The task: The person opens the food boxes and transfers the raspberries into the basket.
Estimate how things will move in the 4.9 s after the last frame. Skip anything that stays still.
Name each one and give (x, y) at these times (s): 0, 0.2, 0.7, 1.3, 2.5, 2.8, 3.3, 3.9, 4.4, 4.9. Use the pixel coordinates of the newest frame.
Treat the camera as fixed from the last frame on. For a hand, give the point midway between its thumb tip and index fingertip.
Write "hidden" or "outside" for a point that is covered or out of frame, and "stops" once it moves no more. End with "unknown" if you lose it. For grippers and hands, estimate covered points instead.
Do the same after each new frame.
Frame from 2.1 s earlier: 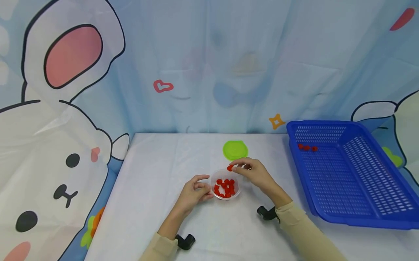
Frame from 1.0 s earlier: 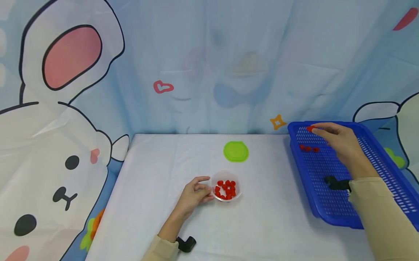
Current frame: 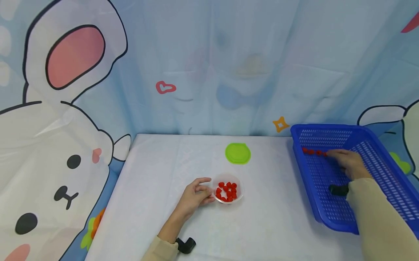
red raspberry: (225, 188) (225, 188) (225, 188) (225, 188) (225, 188) (226, 188) (226, 187) (227, 183) (235, 175) (257, 164)
right hand: (335, 152) (335, 145) (294, 148) (245, 175) (237, 187) (237, 188) (236, 187) (240, 182) (247, 174) (269, 163)

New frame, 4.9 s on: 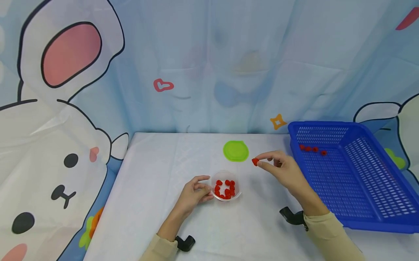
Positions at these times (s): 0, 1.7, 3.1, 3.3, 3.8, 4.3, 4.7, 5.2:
red raspberry: (255, 161) (328, 153) stops
red raspberry: (227, 191) (227, 191) (227, 191) (227, 191) (227, 191) (226, 190) (223, 187) (227, 177)
right hand: (267, 160) (338, 142) (241, 174) (238, 180) (239, 187) (236, 187) (236, 185) (238, 176)

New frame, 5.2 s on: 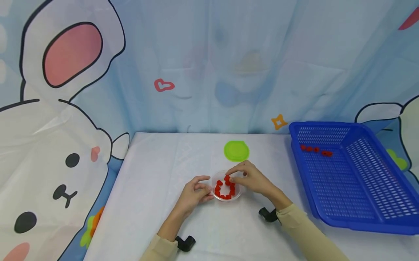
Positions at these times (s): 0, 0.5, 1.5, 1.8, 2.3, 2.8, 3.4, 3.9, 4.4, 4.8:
red raspberry: (227, 178) (236, 170) (304, 136) (308, 142) (306, 152) stops
right hand: (239, 176) (247, 169) (313, 136) (318, 142) (316, 151) (303, 140) (266, 161) (245, 174) (238, 184) (239, 191)

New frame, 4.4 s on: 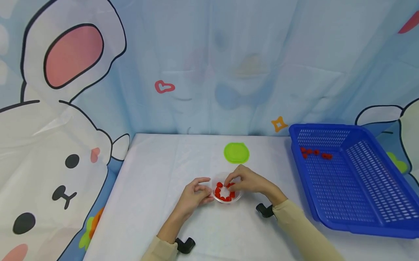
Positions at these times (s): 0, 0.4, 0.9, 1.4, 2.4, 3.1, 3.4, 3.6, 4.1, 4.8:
red raspberry: (228, 199) (228, 199) (228, 199) (228, 198) (225, 184) (234, 171) (243, 165) (252, 160) (295, 139) (313, 144)
right hand: (238, 185) (239, 193) (240, 195) (240, 195) (238, 182) (247, 170) (256, 164) (265, 159) (307, 139) (324, 143)

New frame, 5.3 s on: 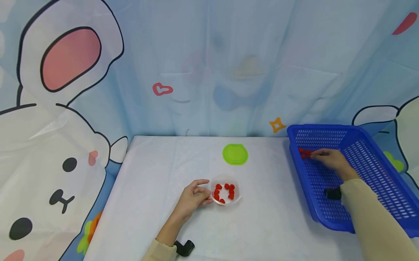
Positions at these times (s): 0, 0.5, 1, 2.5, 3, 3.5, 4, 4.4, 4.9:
red raspberry: (219, 186) (219, 186) (219, 186) (219, 186) (219, 187) (218, 188) (219, 188) (220, 186) (227, 181)
right hand: (321, 154) (320, 148) (299, 143) (233, 183) (231, 186) (232, 187) (233, 187) (235, 186) (241, 182)

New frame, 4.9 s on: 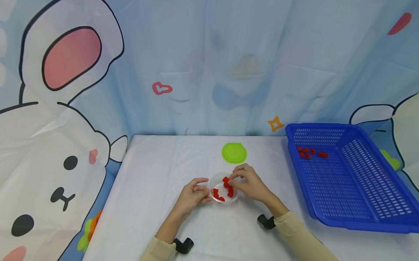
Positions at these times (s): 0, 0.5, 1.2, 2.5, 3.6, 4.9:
red raspberry: (226, 179) (244, 165) (306, 136) (315, 157) stops
right hand: (240, 180) (257, 167) (316, 138) (318, 143) (241, 171) (230, 187)

